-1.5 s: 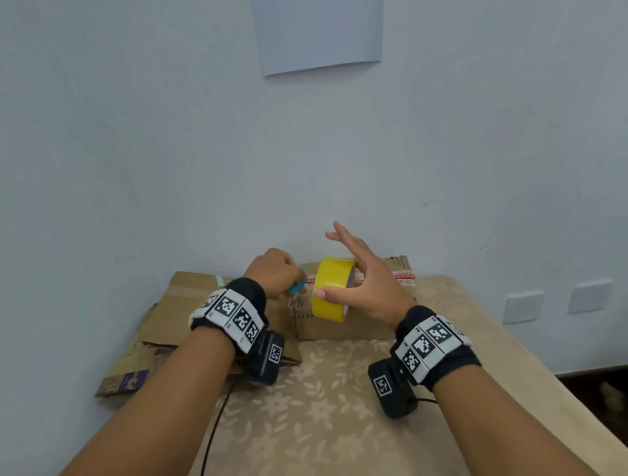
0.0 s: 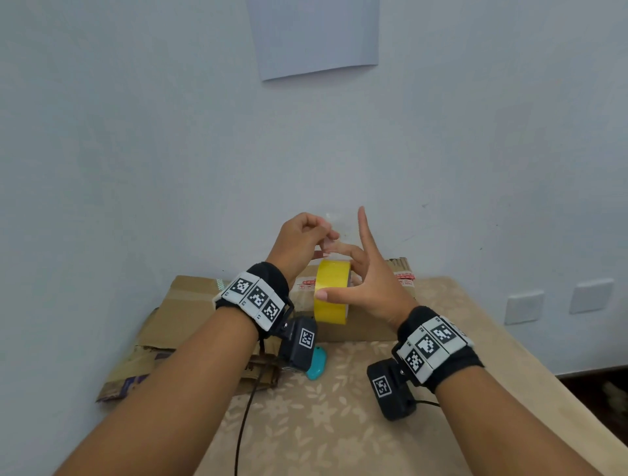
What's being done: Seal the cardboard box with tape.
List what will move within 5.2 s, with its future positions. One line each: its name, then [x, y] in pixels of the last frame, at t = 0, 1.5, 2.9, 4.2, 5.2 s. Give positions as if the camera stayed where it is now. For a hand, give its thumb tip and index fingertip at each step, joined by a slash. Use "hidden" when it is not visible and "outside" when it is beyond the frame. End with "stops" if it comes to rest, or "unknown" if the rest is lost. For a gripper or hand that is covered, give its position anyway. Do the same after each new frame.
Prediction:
yellow tape roll: [332, 292] [337, 291] [342, 278] [333, 284] [343, 365]
clear tape strip: [332, 228] hidden hidden [362, 266] hidden
left hand: [324, 224]/[328, 227] [317, 215]/[315, 207] [365, 270]/[311, 216] [354, 293]/[300, 211] [369, 356]/[355, 264]
right hand: [318, 294]/[363, 209] [338, 251]/[328, 257] [353, 247]/[349, 245] [389, 235]/[380, 245] [395, 242]/[390, 252]

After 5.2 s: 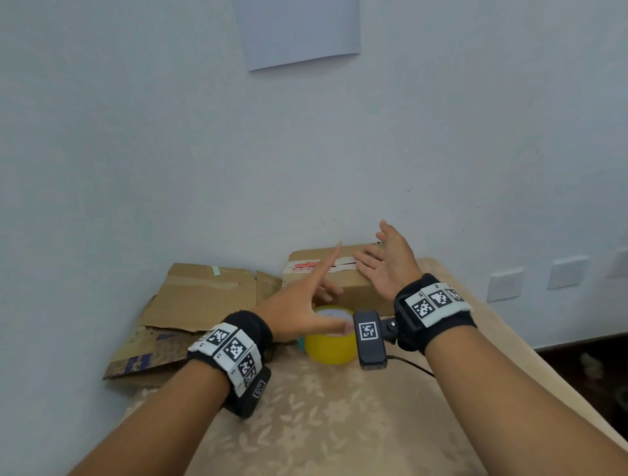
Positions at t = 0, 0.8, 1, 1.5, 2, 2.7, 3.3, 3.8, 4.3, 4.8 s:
clear tape strip: hidden [324, 231] [318, 226] [303, 242] [304, 250] [301, 253] [302, 262] [298, 271] [295, 273] [296, 276]
left hand: [354, 327]/[341, 244] [305, 234]/[308, 234] [301, 234]/[304, 234] [281, 245]/[282, 243] [292, 255]/[293, 252] [290, 250]/[291, 252] [292, 255]/[286, 255] [283, 268]/[277, 260] [275, 275]/[272, 265] [277, 281]/[275, 272]
right hand: [379, 224]/[376, 235] [345, 246]/[344, 244] [345, 241]/[347, 241] [321, 242]/[322, 238] [317, 249]/[317, 239] [305, 262]/[309, 242] [308, 267]/[308, 243] [304, 266]/[311, 243] [306, 272]/[307, 254] [306, 270]/[308, 255]

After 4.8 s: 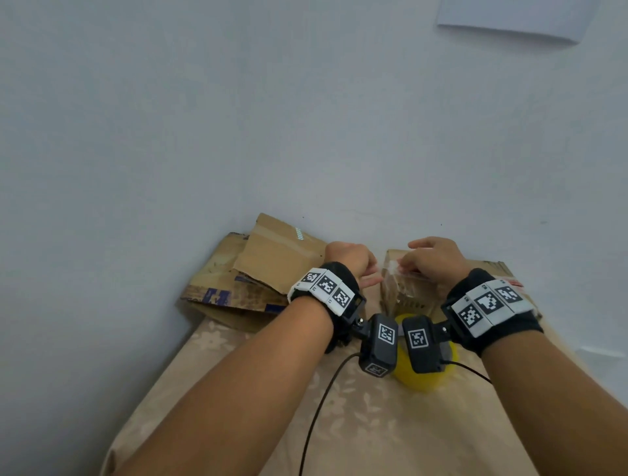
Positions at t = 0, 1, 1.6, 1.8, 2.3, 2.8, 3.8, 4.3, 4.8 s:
left hand: [372, 267]/[372, 257] [366, 269]/[370, 261] [376, 277]/[380, 272] [379, 280]/[384, 276] [394, 277]/[388, 277] [396, 276]/[389, 279] [398, 264]/[387, 272] [409, 281]/[397, 281] [413, 327]/[398, 315]
right hand: [402, 266]/[406, 251] [400, 266]/[407, 258] [399, 268]/[407, 269] [398, 269]/[405, 270] [404, 269]/[405, 272] [408, 269]/[406, 273] [424, 251]/[423, 255] [503, 271]/[491, 249] [490, 279]/[486, 264]

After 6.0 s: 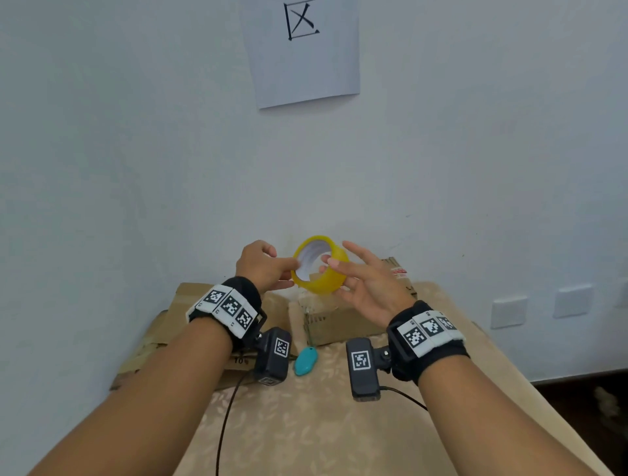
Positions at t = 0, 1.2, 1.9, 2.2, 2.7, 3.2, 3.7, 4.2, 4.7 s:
yellow tape roll: [320, 264] [346, 257] [338, 273] [330, 282] [328, 286] [325, 292] [326, 295] [318, 293] [309, 314]
left hand: [297, 265]/[274, 256] [336, 239]/[338, 236] [323, 250]/[322, 253] [310, 253]/[311, 256] [303, 250]/[303, 248] [309, 254]/[299, 234] [308, 246]/[294, 230] [294, 241]/[281, 227] [292, 236]/[281, 222]
right hand: [331, 262]/[341, 245] [334, 274]/[353, 225] [327, 291]/[340, 238] [314, 291]/[317, 248] [313, 285]/[313, 258] [313, 283]/[311, 264] [314, 267]/[312, 259] [306, 277]/[306, 267] [298, 286]/[306, 284]

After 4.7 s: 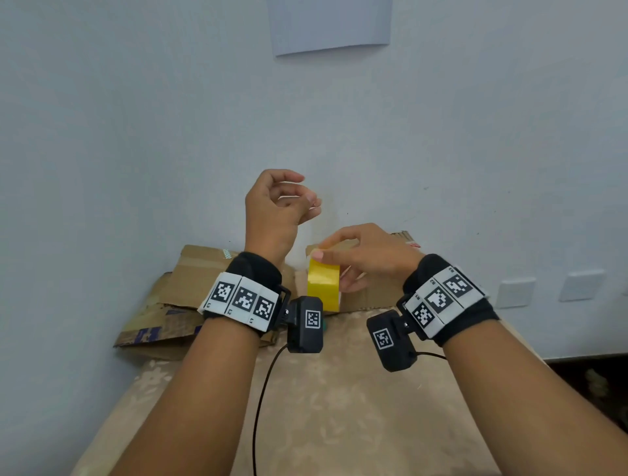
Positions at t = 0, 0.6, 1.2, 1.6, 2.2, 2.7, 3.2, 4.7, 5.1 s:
yellow tape roll: [324, 283] [335, 293] [333, 304] [340, 306] [351, 304] [334, 311] [345, 316] [338, 319] [338, 320]
small teal cutter: [319, 329] [319, 329] [319, 329] [319, 329] [312, 326] [296, 285] [310, 278] [312, 283] [306, 281]
clear tape strip: hidden hidden [333, 239] [340, 236] [352, 238] [344, 255] [349, 257] [338, 264] [337, 265]
left hand: [309, 199]/[298, 182] [321, 212]/[312, 192] [290, 214]/[297, 207] [307, 306]/[307, 305] [313, 333]/[309, 324] [294, 290]/[299, 280] [314, 272]/[319, 280] [318, 270]/[315, 289] [310, 270]/[309, 290]
right hand: [313, 253]/[320, 252] [329, 220]/[320, 230] [334, 227]/[327, 241] [342, 224]/[334, 242] [353, 225]/[342, 240] [346, 237]/[337, 253] [343, 247]/[334, 256] [341, 305]/[325, 259] [340, 307]/[323, 262]

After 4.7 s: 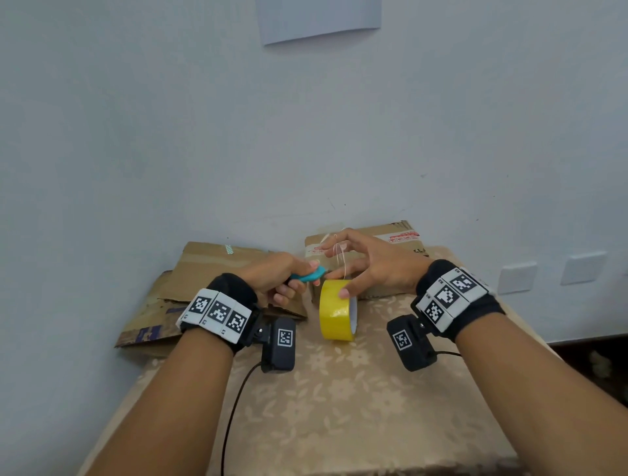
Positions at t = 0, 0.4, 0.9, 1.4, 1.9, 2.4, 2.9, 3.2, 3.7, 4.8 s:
yellow tape roll: [339, 310] [338, 312] [338, 314] [344, 315] [343, 319] [344, 316] [345, 313] [341, 304] [325, 274] [304, 243]
small teal cutter: [310, 275] [304, 274] [312, 319] [319, 322] stops
clear tape strip: [337, 255] [336, 256] [337, 258] [326, 259] [317, 255] [307, 250] [314, 227] [311, 204] [314, 170] [281, 172]
left hand: [317, 262]/[314, 282] [308, 263]/[308, 282] [312, 294]/[305, 302] [324, 250]/[320, 244] [309, 231]/[311, 235] [306, 226]/[305, 227] [303, 233]/[305, 223] [301, 250]/[296, 199] [328, 246]/[302, 178] [291, 220]/[267, 169]
right hand: [340, 296]/[323, 250] [340, 298]/[321, 254] [332, 284]/[324, 253] [327, 281]/[327, 259] [322, 290]/[320, 257] [327, 286]/[321, 241] [330, 282]/[323, 232] [332, 270]/[326, 211] [324, 234]/[330, 172] [322, 219]/[342, 187]

